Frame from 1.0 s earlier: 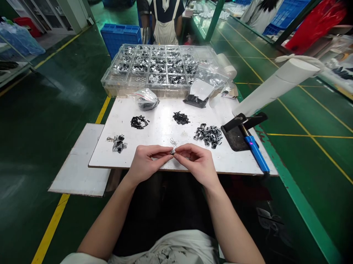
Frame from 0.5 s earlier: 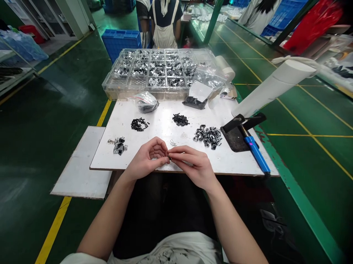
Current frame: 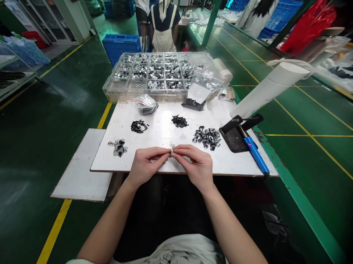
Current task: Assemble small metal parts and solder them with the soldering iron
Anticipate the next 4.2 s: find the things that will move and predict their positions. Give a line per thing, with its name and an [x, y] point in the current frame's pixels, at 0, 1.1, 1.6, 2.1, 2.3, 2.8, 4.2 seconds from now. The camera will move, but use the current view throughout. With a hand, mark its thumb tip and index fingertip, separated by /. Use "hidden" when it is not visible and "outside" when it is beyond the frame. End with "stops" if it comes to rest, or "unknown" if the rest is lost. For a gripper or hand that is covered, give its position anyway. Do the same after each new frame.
blue-handled soldering iron: [250, 144] [250, 144] [250, 144] [213, 172] [208, 170] [209, 168] [206, 168]
right hand: [174, 155]/[171, 153] [171, 155]/[168, 148] [252, 147]/[255, 149] [213, 179]/[210, 164] [208, 178]/[207, 161] [208, 177]/[209, 160] [205, 175]/[206, 164]

